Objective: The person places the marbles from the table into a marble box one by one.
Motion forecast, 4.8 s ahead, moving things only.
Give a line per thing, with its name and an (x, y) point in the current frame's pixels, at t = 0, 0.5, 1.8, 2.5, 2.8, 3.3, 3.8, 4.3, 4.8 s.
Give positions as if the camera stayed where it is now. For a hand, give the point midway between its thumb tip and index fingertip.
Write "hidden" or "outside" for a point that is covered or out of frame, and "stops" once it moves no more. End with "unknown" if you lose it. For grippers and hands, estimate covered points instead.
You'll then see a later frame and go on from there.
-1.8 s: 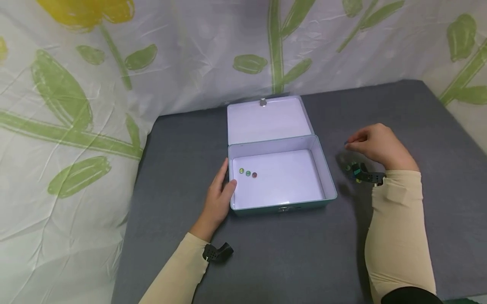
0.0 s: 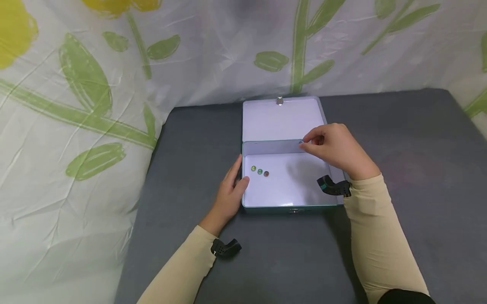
blue glass marble: (301, 142) (281, 147) (271, 173) (271, 174) (278, 182) stops
right hand: (297, 147) (278, 150) (269, 175) (268, 174) (270, 169) (271, 166) (272, 161) (275, 156) (288, 152)

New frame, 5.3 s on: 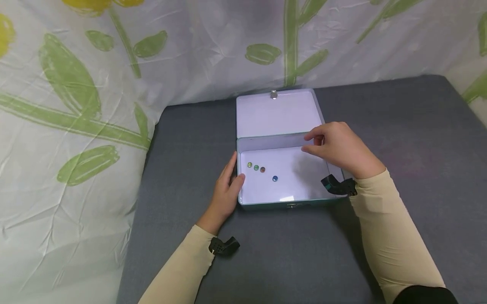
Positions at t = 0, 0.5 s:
right hand: (301, 147) (329, 141)

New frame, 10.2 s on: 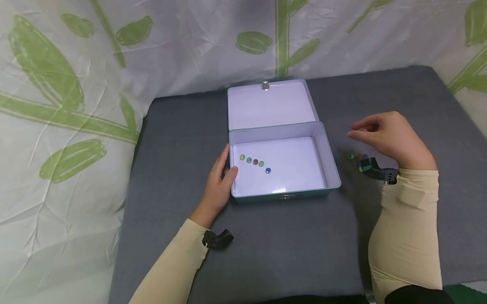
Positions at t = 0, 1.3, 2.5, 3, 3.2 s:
dark green glass marble: (351, 155) (351, 157) (352, 144) (347, 134) (343, 132)
right hand: (344, 133) (348, 153) (346, 144) (341, 136) (339, 134)

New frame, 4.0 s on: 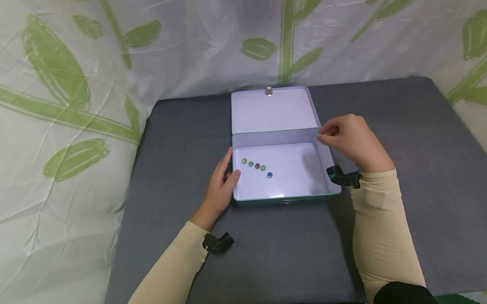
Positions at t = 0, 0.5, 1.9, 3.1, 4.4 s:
dark green glass marble: (319, 135) (295, 140) hidden (268, 168) (269, 169)
right hand: (314, 137) (291, 142) unknown

